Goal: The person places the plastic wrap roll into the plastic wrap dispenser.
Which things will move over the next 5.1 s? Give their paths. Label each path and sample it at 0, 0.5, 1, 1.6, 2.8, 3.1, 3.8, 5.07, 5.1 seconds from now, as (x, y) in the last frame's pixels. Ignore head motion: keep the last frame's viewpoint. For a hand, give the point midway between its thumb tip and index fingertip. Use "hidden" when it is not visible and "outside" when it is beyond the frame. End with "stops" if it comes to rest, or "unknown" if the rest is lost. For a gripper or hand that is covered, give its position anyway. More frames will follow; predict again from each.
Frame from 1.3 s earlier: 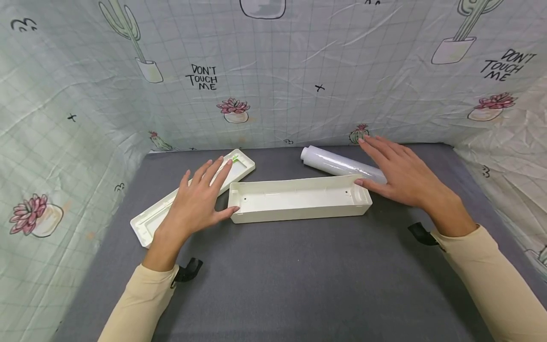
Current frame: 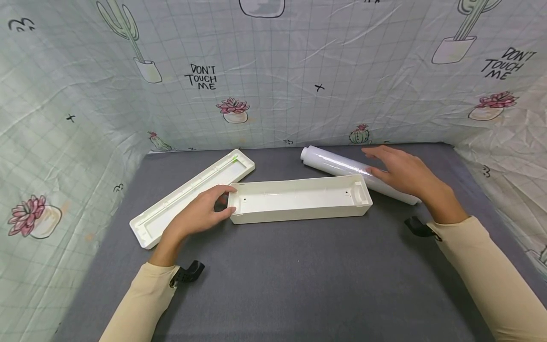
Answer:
plastic wrap roll: (359, 171) (359, 171) (359, 171) (361, 169) (364, 166) (364, 165) (365, 166) (367, 158) (367, 158)
right hand: (366, 161) (365, 167) (362, 171) (360, 167) (353, 163) (353, 162) (353, 164) (357, 158) (356, 158)

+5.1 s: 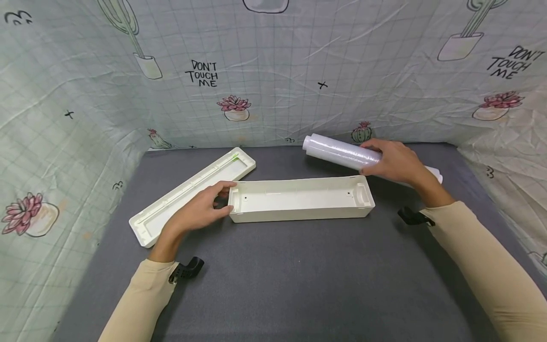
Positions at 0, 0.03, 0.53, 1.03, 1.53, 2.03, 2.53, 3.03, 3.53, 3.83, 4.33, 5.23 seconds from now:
plastic wrap roll: (371, 160) (371, 160) (364, 162) (353, 167) (343, 173) (333, 177) (324, 181) (314, 186) (309, 189) (306, 190) (302, 193) (300, 194)
right hand: (360, 159) (359, 159) (352, 162) (341, 167) (333, 174) (324, 178) (313, 183) (305, 188) (299, 190) (295, 192) (291, 193) (290, 195)

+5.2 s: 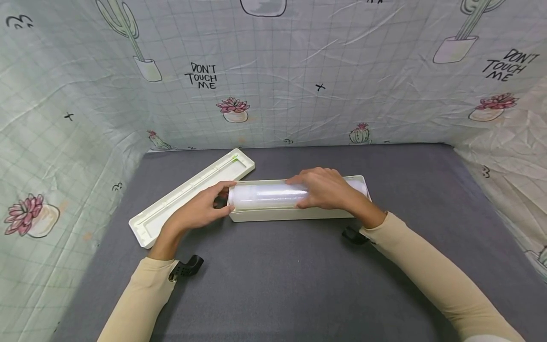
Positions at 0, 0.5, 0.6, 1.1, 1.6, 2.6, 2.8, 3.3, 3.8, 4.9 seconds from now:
left hand: (234, 196) (233, 196) (233, 196) (233, 196) (233, 196) (234, 196) (234, 196) (233, 196) (234, 196) (219, 182)
right hand: (289, 196) (290, 198) (290, 198) (305, 195) (327, 188) (358, 178) (359, 178) (358, 181) stops

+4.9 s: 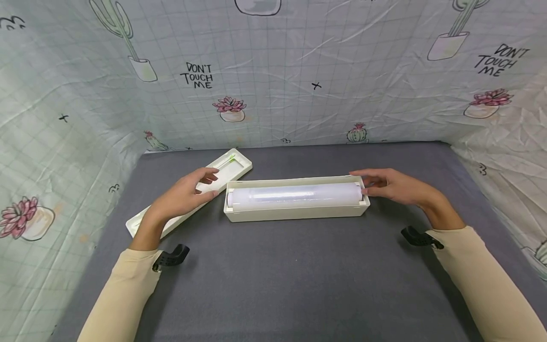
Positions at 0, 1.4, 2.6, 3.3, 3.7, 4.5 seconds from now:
white dispenser lid with green label: (190, 196) (196, 195) (199, 197) (200, 197) (201, 190) (215, 167)
left hand: (215, 182) (187, 185) (182, 191) (184, 189) (186, 179) (196, 158)
right hand: (355, 183) (356, 183) (356, 182) (357, 182) (355, 181) (346, 162)

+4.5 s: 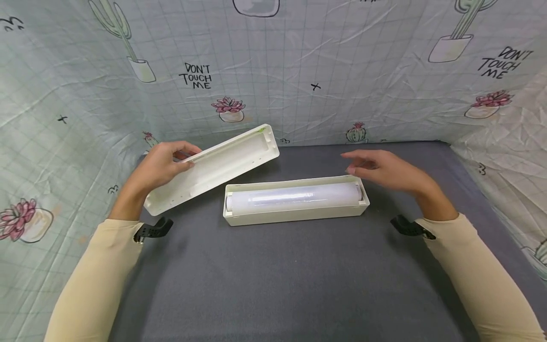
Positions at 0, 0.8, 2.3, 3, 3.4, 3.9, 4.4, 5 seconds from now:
white dispenser lid with green label: (214, 168) (244, 161) (280, 153) (287, 151) (288, 151) (291, 150) stops
left hand: (194, 159) (224, 151) (226, 148) (215, 149) (213, 150) (217, 155) stops
right hand: (345, 165) (326, 149) (346, 133) (355, 135) (359, 135) (359, 141) stops

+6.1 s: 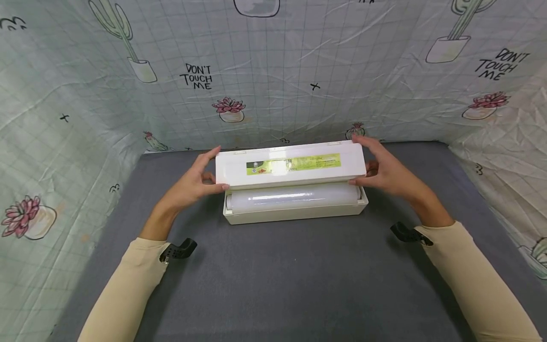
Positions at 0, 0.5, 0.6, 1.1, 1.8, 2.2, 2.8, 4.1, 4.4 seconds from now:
white dispenser lid with green label: (291, 164) (294, 170) (294, 171) (296, 180) (296, 189) stops
left hand: (222, 167) (228, 174) (229, 174) (230, 182) (235, 196) (236, 199) (236, 197) stops
right hand: (351, 160) (349, 165) (350, 166) (351, 178) (351, 185) (350, 189) (351, 187) stops

